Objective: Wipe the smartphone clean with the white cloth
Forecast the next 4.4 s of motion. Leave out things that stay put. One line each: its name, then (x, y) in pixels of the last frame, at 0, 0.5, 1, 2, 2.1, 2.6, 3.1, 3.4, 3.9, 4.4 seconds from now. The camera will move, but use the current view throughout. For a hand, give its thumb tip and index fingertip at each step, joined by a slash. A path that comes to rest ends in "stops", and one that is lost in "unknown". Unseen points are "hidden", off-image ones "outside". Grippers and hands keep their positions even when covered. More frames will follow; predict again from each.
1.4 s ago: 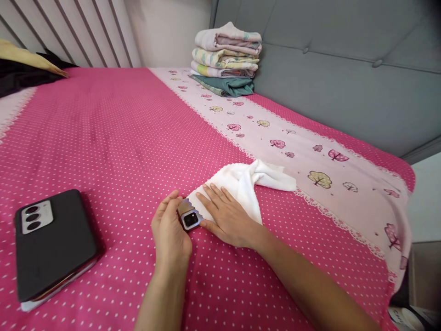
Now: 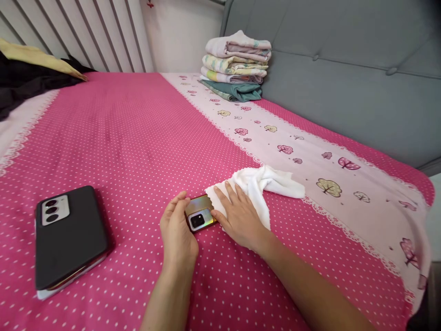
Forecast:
white cloth: (254, 189) (259, 191) (263, 193) (258, 196) stops
right hand: (212, 210)/(216, 188) (218, 211)/(229, 189) (213, 218)/(230, 193) (210, 216)/(214, 191) (210, 216)/(213, 191) (214, 205)/(219, 184) (207, 224)/(214, 196) (206, 221)/(212, 194) (218, 212)/(211, 194) (218, 208)/(211, 192)

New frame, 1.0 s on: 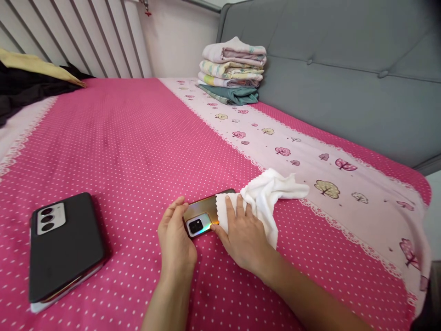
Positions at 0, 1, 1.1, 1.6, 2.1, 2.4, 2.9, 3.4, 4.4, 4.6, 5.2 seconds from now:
iridescent smartphone: (209, 212) (200, 216) (200, 216) (205, 215) (203, 215) (204, 214) (205, 213) (205, 214) (210, 212) stops
right hand: (212, 223)/(229, 197) (209, 221)/(213, 195) (209, 221)/(212, 195) (213, 209)/(218, 188) (206, 229)/(213, 200) (205, 226)/(211, 198) (217, 216)/(210, 198) (217, 213)/(210, 196) (221, 198)/(218, 183) (222, 190)/(219, 179) (222, 193)/(218, 181)

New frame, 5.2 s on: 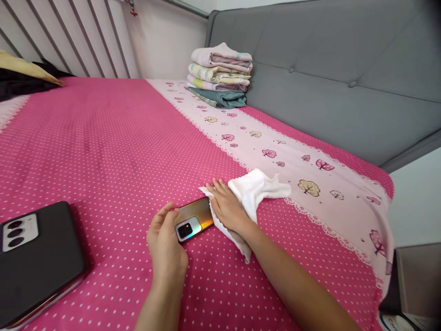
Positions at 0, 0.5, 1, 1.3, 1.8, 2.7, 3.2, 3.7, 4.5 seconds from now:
iridescent smartphone: (198, 216) (196, 217) (202, 218) (199, 217) (191, 219) (211, 206) (211, 204) (217, 200) (207, 203)
white cloth: (246, 195) (245, 196) (248, 193) (250, 189) (240, 199) (251, 187) (252, 187) (249, 193) (242, 209)
left hand: (180, 207)/(172, 203) (178, 209)/(170, 208) (187, 209)/(182, 209) (189, 203)/(187, 207) (204, 209)/(184, 188) (217, 212)/(205, 202) (210, 212)/(204, 205) (210, 211)/(210, 205) (208, 210)/(209, 204)
right hand: (211, 197)/(207, 185) (214, 209)/(223, 193) (228, 201)/(225, 195) (229, 197)/(224, 193) (205, 214)/(192, 203) (234, 180)/(236, 195) (231, 185)/(232, 194) unknown

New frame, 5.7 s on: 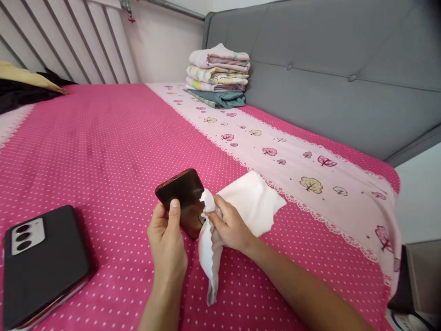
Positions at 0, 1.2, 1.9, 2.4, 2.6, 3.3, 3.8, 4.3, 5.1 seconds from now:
iridescent smartphone: (185, 200) (187, 210) (187, 209) (191, 207) (191, 208) (199, 204) (198, 207) (196, 207) (186, 201)
left hand: (177, 200)/(178, 192) (166, 203)/(168, 206) (166, 202)/(166, 207) (169, 207)/(171, 199) (170, 207)/(167, 197) (198, 221)/(178, 193) (196, 225)/(180, 197) (196, 223)/(182, 197) (191, 215)/(168, 195)
right hand: (210, 209)/(203, 202) (223, 204)/(217, 179) (225, 202)/(217, 195) (222, 194)/(221, 194) (223, 193)/(223, 193) (229, 188)/(228, 188) (228, 189)/(225, 189) (226, 192)/(221, 188) (221, 196)/(212, 182)

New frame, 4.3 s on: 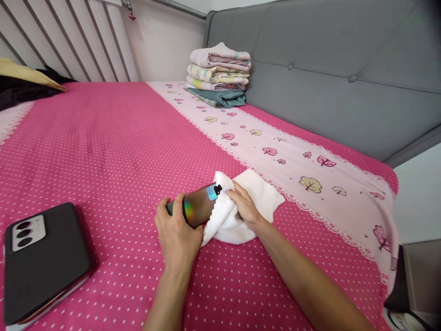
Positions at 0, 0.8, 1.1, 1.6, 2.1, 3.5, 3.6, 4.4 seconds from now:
iridescent smartphone: (196, 206) (186, 199) (188, 198) (196, 203) stops
left hand: (196, 221)/(183, 195) (191, 214)/(168, 193) (191, 215)/(168, 193) (194, 218)/(182, 193) stops
right hand: (226, 190)/(221, 187) (221, 195)/(213, 181) (228, 191)/(222, 175) (233, 191)/(220, 179) (226, 198)/(210, 190) (223, 203)/(209, 195) (222, 202)/(209, 189) (227, 203)/(216, 198)

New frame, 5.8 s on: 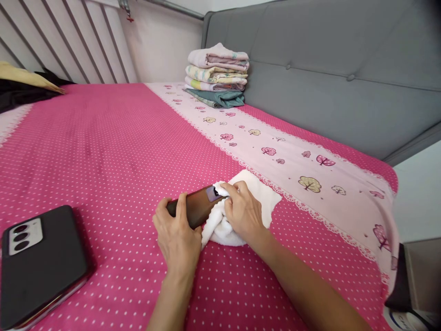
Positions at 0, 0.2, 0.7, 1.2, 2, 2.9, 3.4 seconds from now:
iridescent smartphone: (198, 205) (198, 205) (186, 200) stops
white cloth: (243, 204) (242, 204) (243, 204) (279, 208) (285, 214) (282, 215) (278, 219)
left hand: (191, 222)/(184, 195) (193, 221)/(183, 195) (189, 216)/(167, 194) (198, 211)/(173, 195) outside/(167, 294) unknown
right hand: (232, 198)/(222, 185) (232, 200)/(222, 190) (264, 182)/(257, 176) (313, 229)/(313, 217) (310, 241)/(306, 229) (308, 243)/(302, 229) (299, 234)/(301, 224)

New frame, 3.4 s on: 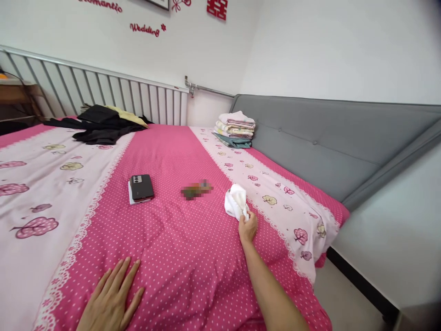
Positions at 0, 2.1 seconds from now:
left hand: (141, 292)/(139, 262) (133, 283)/(118, 265)

